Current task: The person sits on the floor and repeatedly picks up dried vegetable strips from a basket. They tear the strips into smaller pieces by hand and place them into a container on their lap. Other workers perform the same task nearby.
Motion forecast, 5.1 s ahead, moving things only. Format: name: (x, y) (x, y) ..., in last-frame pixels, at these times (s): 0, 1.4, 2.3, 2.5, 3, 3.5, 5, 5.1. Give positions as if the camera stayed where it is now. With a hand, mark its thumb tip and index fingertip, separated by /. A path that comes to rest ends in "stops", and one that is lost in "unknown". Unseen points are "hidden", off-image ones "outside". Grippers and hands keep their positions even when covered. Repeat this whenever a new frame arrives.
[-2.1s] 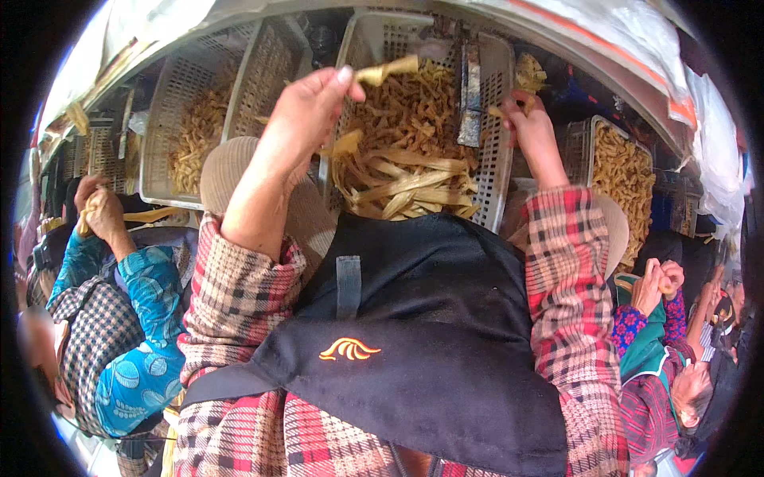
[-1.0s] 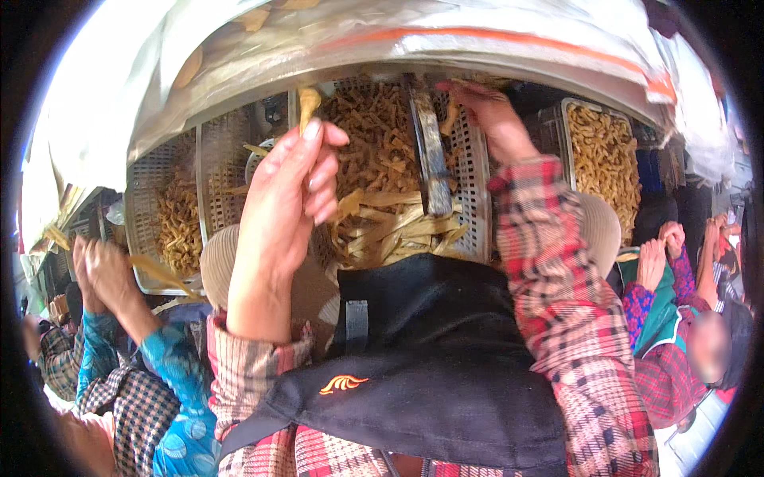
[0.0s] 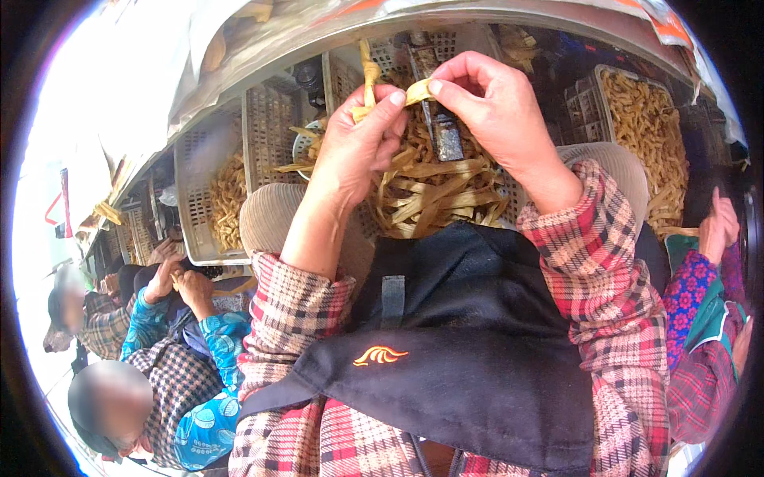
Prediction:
long yellow dried strip: (412, 94) (555, 269) (501, 128) (478, 110) (412, 128) (479, 256) (417, 61) (431, 60)
left hand: (395, 94)/(399, 99) (522, 255)/(534, 219) (474, 137)/(474, 120) (456, 105)/(454, 125) (414, 92)/(425, 83) (471, 164)/(484, 186) (378, 65)/(395, 79) (376, 68)/(385, 75)
right hand: (433, 84)/(433, 84) (594, 296)/(594, 265) (544, 68)/(517, 89) (517, 42)/(498, 65) (496, 55)/(481, 51) (525, 288)/(493, 280) (487, 18)/(479, 41) (488, 26)/(484, 45)

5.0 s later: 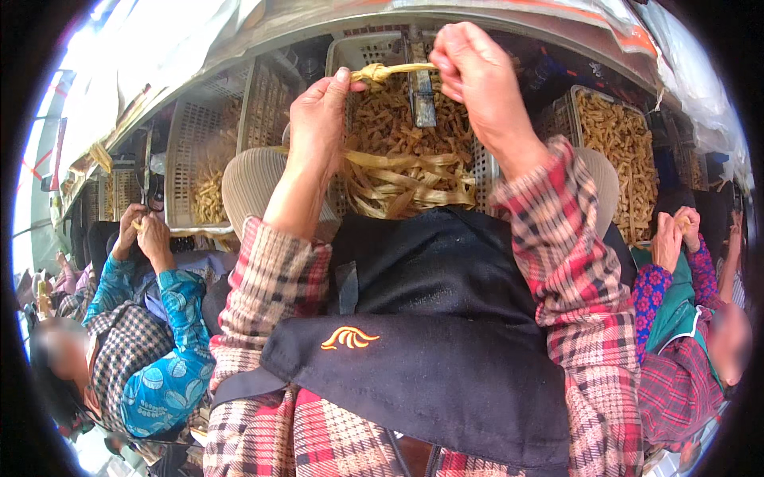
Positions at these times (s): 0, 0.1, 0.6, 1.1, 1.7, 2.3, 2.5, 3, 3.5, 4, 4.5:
long yellow dried strip: (382, 73) (399, 74) (442, 74) (527, 85) (538, 122) (603, 216) (589, 199) (418, 114) (386, 179) (546, 166) (558, 142)
left hand: (347, 74)/(362, 90) (347, 79)/(356, 87) (383, 147)/(382, 147) (491, 119)/(458, 89) (488, 123)/(465, 132) (578, 189)/(550, 189) (520, 187)/(501, 202) (390, 112)/(386, 124) (381, 186)/(391, 194) (550, 159)/(527, 131) (476, 38)/(476, 52)
right hand: (452, 34)/(441, 55) (455, 44)/(450, 63) (399, 147)/(418, 148) (605, 133)/(601, 95) (621, 99)/(611, 105) (672, 133)/(651, 179) (666, 127)/(654, 163) (478, 54)/(462, 87) (481, 87)/(471, 96) (559, 125)/(544, 147) (589, 122)/(562, 122)

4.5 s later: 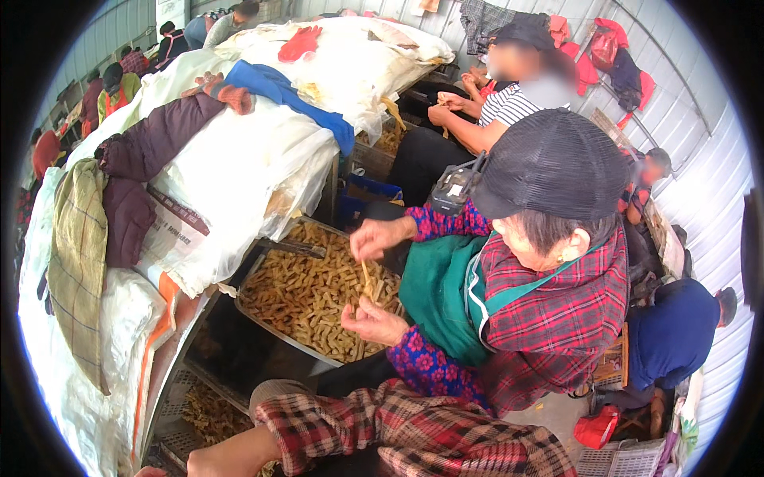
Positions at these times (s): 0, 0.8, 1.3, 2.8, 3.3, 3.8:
long yellow dried strip: (215, 474) (187, 466) outside outside outside outside
left hand: (158, 470)/(166, 462) (197, 467)/(180, 447) outside/(217, 473) outside outside outside
right hand: outside (182, 455)/(181, 450) (162, 426)/(181, 448) (192, 454)/(192, 455) outside outside

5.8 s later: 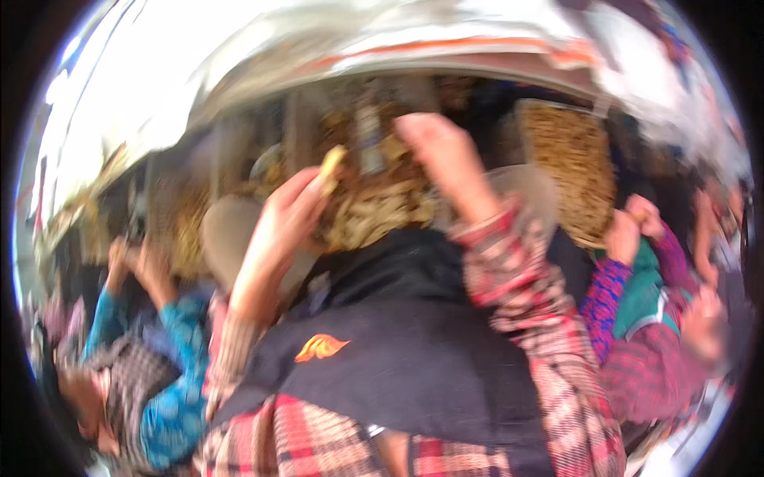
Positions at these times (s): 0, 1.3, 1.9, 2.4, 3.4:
long yellow dried strip: (330, 169) (495, 117) (519, 144) (496, 190) (297, 177)
left hand: (323, 180)/(339, 176) (509, 153)/(486, 117) (483, 188)/(466, 216) (492, 224)/(475, 212) (292, 181)/(296, 170)
right hand: (406, 125)/(398, 128) (506, 137)/(510, 127) (521, 99)/(536, 60) (504, 154)/(519, 114) (394, 136)/(402, 141)

